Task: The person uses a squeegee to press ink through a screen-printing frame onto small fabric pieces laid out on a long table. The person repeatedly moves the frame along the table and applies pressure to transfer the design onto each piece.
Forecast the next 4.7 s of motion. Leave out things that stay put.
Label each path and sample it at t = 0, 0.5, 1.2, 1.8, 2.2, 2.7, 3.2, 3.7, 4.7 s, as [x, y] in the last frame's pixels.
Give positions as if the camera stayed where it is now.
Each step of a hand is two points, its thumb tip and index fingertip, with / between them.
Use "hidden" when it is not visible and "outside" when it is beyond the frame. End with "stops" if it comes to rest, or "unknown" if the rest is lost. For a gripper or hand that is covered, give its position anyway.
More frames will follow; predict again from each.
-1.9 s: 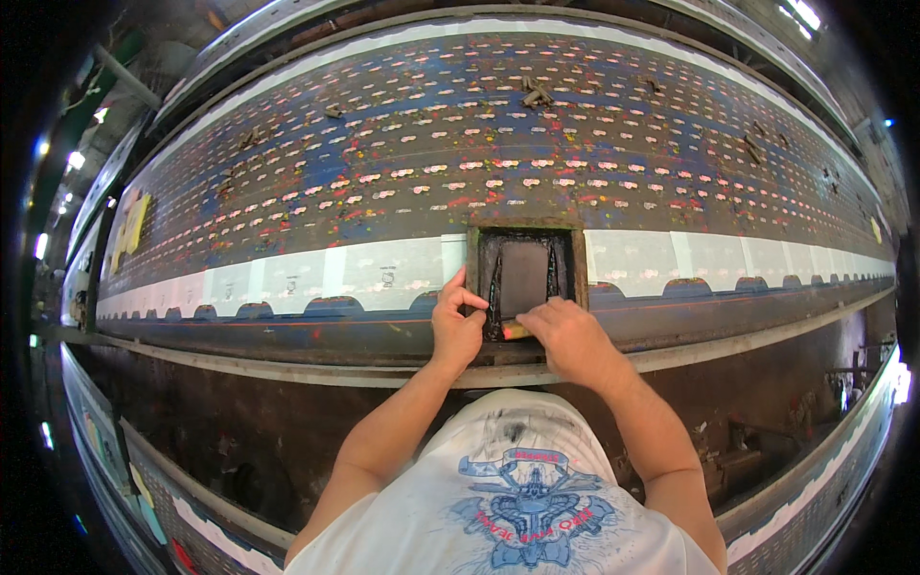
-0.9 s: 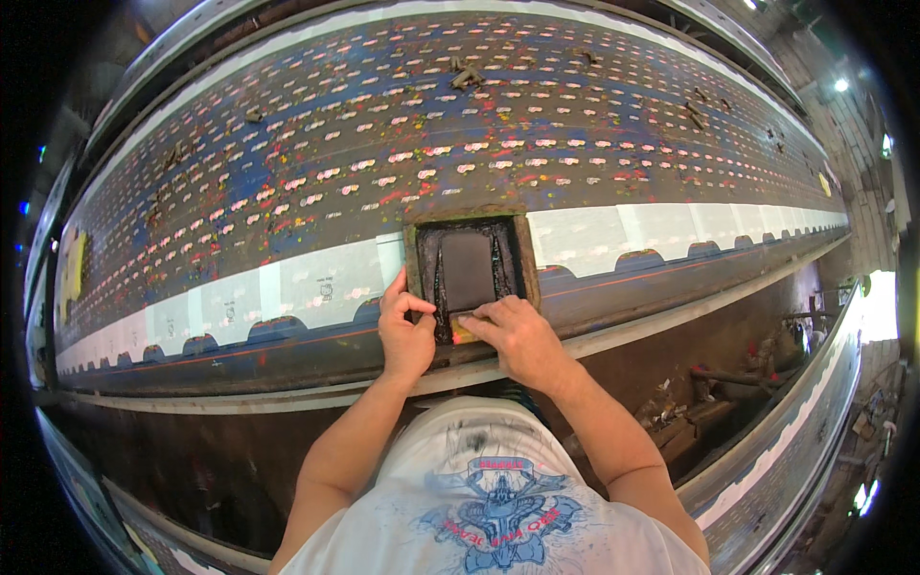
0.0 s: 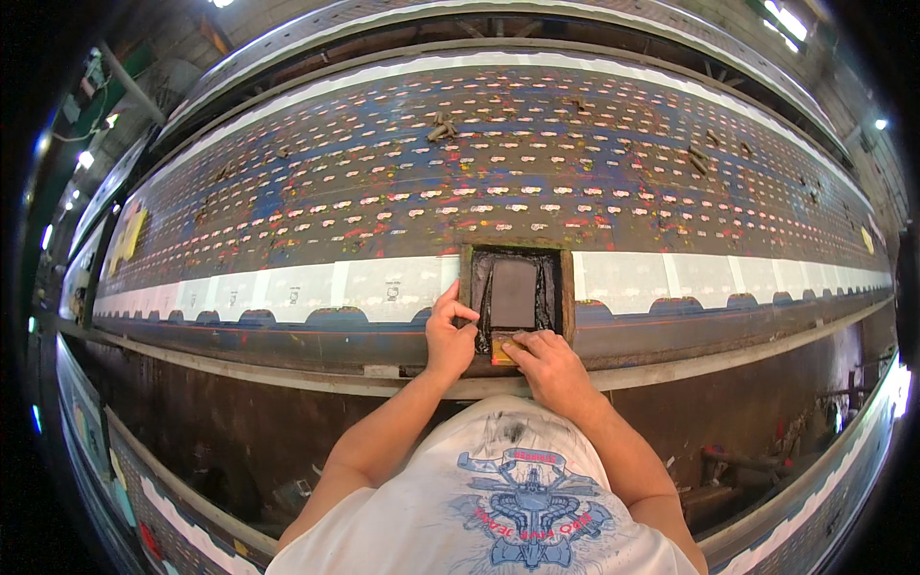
wooden screen-printing frame: [516, 300] [520, 300] [527, 303] [523, 306] [543, 299] [627, 296] [620, 302] [622, 303] [664, 295]
small yellow-orange squeegee: [513, 351] [517, 350] [527, 259] [518, 350] [544, 351] [628, 344] [630, 336] [629, 255] [665, 341]
left hand: [472, 324]/[473, 317] [479, 325]/[479, 318] [488, 327]/[490, 324] [484, 327]/[486, 324] [499, 326]/[503, 322] [580, 322]/[587, 316] [579, 324]/[583, 318] [584, 326]/[590, 321] [621, 319]/[630, 315]
right hand: [526, 368]/[509, 345] [535, 366]/[513, 343] [546, 268]/[521, 251] [527, 362]/[511, 341] [585, 343]/[590, 321] [644, 361]/[640, 346] [645, 344]/[632, 326] [644, 266]/[627, 249] [677, 350]/[676, 335]

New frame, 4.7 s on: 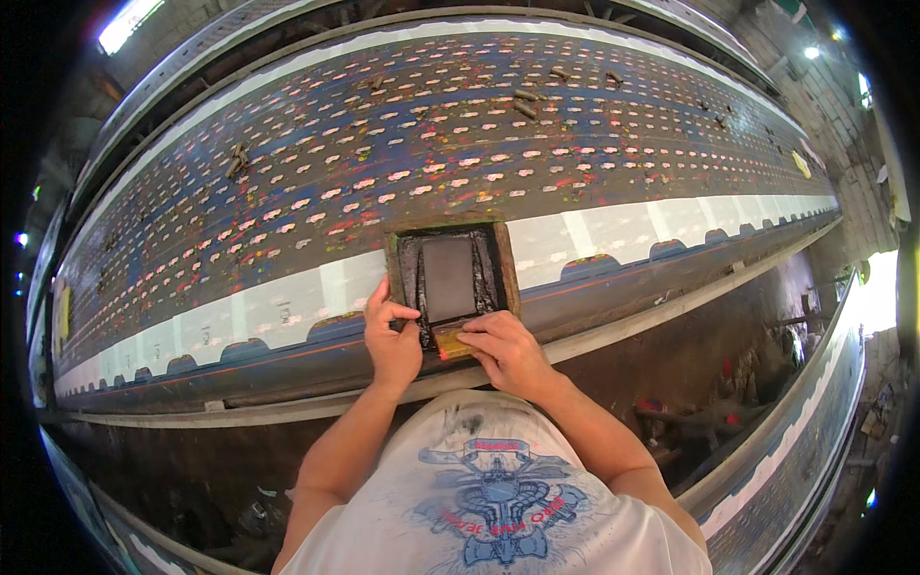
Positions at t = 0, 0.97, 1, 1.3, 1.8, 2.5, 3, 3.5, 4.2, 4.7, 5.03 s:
wooden screen-printing frame: [453, 286] [533, 275] [534, 274] [536, 275] [534, 273] [587, 256] [628, 250] [620, 253] [622, 255] [634, 246] [676, 235]
small yellow-orange squeegee: [459, 342] [547, 316] [547, 314] [535, 246] [539, 290] [600, 304] [642, 290] [644, 278] [635, 262] [647, 289] [689, 273]
left hand: [411, 320]/[414, 317] [492, 309]/[496, 303] [493, 309]/[497, 302] [498, 301]/[501, 298] [498, 302]/[499, 279] [545, 292]/[558, 274] [586, 284]/[593, 267] [588, 284]/[596, 275] [594, 284]/[603, 273] [599, 278]/[609, 269] [646, 265]/[656, 256]
right hand: [478, 351]/[465, 336] [566, 321]/[543, 309] [567, 315]/[543, 305] [556, 249]/[533, 242] [559, 298]/[532, 280] [631, 296]/[629, 277] [657, 306]/[652, 288] [658, 279]/[641, 268] [650, 269]/[631, 253] [659, 296]/[655, 280] [697, 278]/[695, 266]

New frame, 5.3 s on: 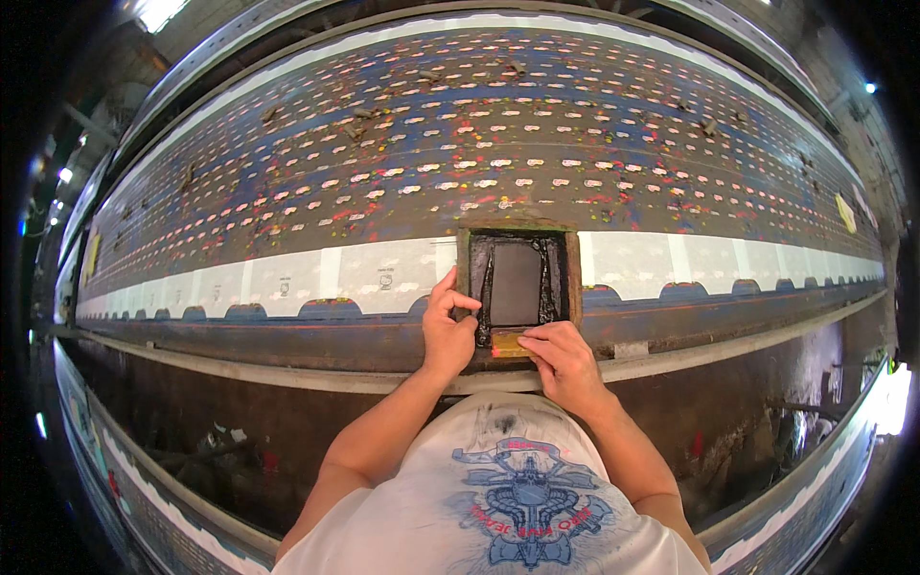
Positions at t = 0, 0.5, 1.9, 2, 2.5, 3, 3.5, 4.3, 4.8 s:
wooden screen-printing frame: [519, 290] [525, 290] [530, 286] [549, 284] [635, 286] [637, 284] [635, 284] [633, 290] [659, 282]
small yellow-orange squeegee: [515, 345] [520, 344] [528, 339] [547, 337] [634, 333] [635, 328] [643, 299] [636, 324] [664, 332]
left hand: [468, 318]/[474, 306] [477, 317]/[482, 308] [481, 317]/[494, 297] [500, 315]/[512, 296] [582, 309]/[595, 289] [583, 311]/[594, 292] [592, 309]/[601, 298] [593, 310]/[603, 301] [616, 308]/[629, 298]
right hand: [534, 355]/[524, 341] [538, 352]/[517, 333] [548, 353]/[536, 331] [565, 350]/[556, 329] [651, 343]/[648, 330] [656, 341]/[652, 326] [665, 305]/[646, 289] [655, 336]/[637, 315] [693, 327]/[696, 306]

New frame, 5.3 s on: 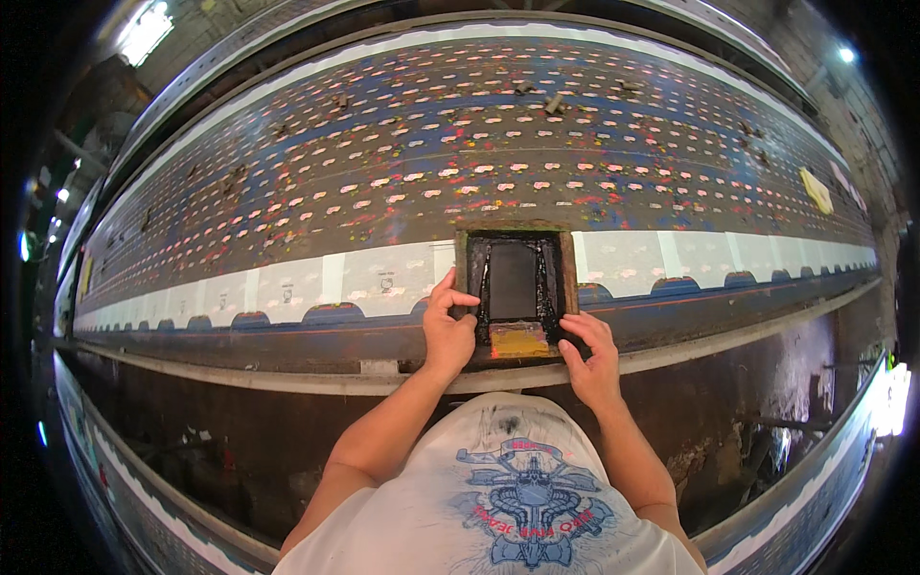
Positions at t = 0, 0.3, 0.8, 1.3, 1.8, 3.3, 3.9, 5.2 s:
wooden screen-printing frame: [517, 290] [517, 292] [522, 293] [524, 293] [520, 294] [622, 283] [624, 284] [702, 274]
small yellow-orange squeegee: [519, 342] [515, 342] [526, 309] [521, 252] [521, 345] [632, 327] [622, 240] [706, 314]
left hand: [467, 318]/[474, 304] [470, 319]/[474, 304] [478, 316]/[482, 305] [482, 317]/[486, 309] [478, 319]/[482, 291] [581, 311]/[587, 298] [584, 312]/[592, 301] [662, 301]/[671, 290]
right hand: [561, 344]/[562, 322] [532, 366]/[529, 342] [544, 314]/[521, 303] [541, 267]/[514, 248] [536, 356]/[511, 333] [651, 340]/[637, 321] [643, 250]/[624, 233] [721, 322]/[720, 308]

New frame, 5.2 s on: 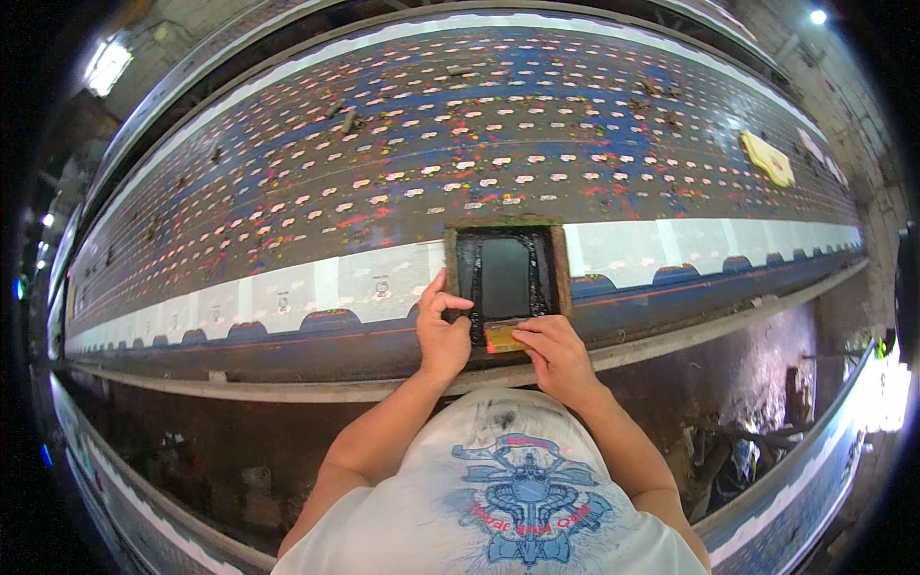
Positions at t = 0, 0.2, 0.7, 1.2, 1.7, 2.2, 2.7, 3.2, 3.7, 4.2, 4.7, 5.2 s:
wooden screen-printing frame: [506, 286] [515, 286] [516, 284] [518, 288] [517, 291] [524, 282] [622, 272] [627, 272] [619, 274] [625, 276] [624, 276] [675, 262]
small yellow-orange squeegee: [507, 338] [516, 337] [516, 337] [518, 264] [514, 306] [528, 334] [630, 318] [635, 316] [634, 291] [626, 255] [637, 314] [683, 303]
left hand: [460, 319]/[465, 307] [467, 321]/[470, 306] [470, 320]/[472, 307] [476, 319]/[480, 309] [477, 321]/[482, 312] [481, 317]/[488, 310] [575, 302]/[584, 292] [579, 303]/[584, 290] [581, 302]/[587, 290] [584, 293]/[589, 275] [587, 301]/[596, 272] [636, 292]/[649, 276]
right hand: [530, 349]/[517, 333] [541, 347]/[528, 334] [536, 349]/[515, 331] [538, 267]/[515, 258] [536, 316]/[508, 295] [545, 349]/[533, 326] [644, 328]/[638, 312] [651, 327]/[645, 313] [650, 294]/[634, 281] [643, 265]/[624, 247] [649, 327]/[639, 307] [694, 314]/[691, 298]

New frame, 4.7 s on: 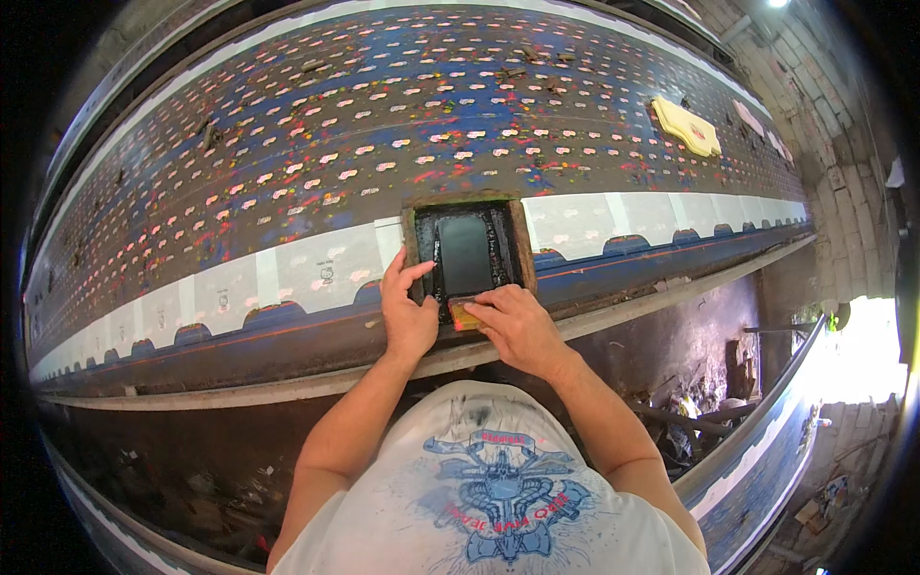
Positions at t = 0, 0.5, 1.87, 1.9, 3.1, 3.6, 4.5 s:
wooden screen-printing frame: [467, 267] [531, 249] [577, 252] [577, 253] [637, 234] [654, 234] [648, 239]
small yellow-orange squeegee: [471, 313] [538, 297] [579, 215] [576, 209] [647, 272] [666, 266] [648, 198]
left hand: [425, 298]/[430, 266] [483, 285]/[497, 266] [540, 284]/[548, 273] [540, 284]/[549, 273] [601, 258]/[613, 250] [615, 261]/[622, 249] [621, 261]/[630, 253]
right hand: [490, 326]/[472, 305] [557, 308]/[548, 290] [595, 223]/[578, 214] [593, 217]/[576, 207] [657, 282]/[655, 266] [676, 275]/[673, 264] [660, 205]/[647, 192]

